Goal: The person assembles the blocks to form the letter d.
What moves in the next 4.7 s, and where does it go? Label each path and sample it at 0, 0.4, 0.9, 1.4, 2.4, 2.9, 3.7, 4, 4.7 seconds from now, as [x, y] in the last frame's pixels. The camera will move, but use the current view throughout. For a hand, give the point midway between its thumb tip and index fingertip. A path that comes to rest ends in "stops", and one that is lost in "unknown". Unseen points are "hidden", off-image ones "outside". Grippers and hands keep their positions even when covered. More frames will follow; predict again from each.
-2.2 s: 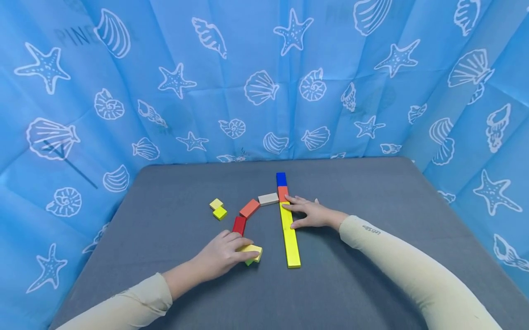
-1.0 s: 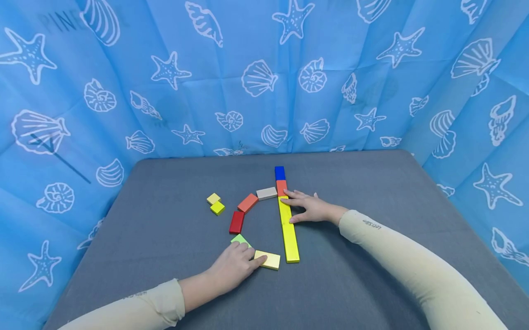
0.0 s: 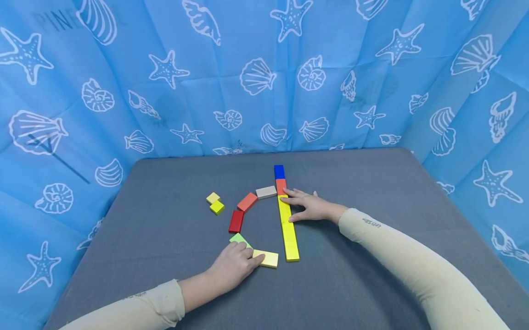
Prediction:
left hand: [265, 262] [265, 262] [263, 260] [245, 249] [247, 249] [255, 255] [262, 264] [262, 264] [248, 238]

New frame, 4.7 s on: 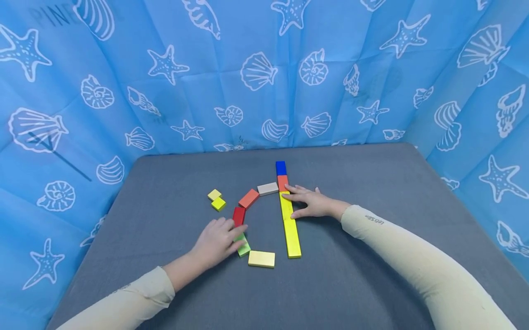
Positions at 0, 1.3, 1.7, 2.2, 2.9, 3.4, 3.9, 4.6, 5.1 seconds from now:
small pale yellow square block: [215, 195] [210, 201] [232, 221] [279, 259] [281, 262] [282, 259] stops
left hand: [250, 235] [217, 204] [240, 227] [285, 265] [289, 267] [290, 264] stops

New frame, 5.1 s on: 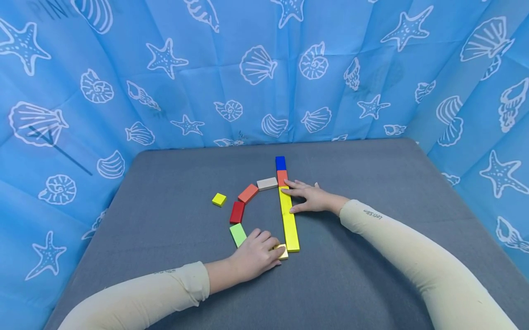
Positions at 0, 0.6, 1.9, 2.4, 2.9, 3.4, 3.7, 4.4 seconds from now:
small bright yellow square block: [219, 199] [219, 199] [219, 199] [219, 199] [217, 201] [225, 190] [256, 185] [307, 257]
left hand: [289, 257] [276, 254] [246, 235] [246, 243] unknown

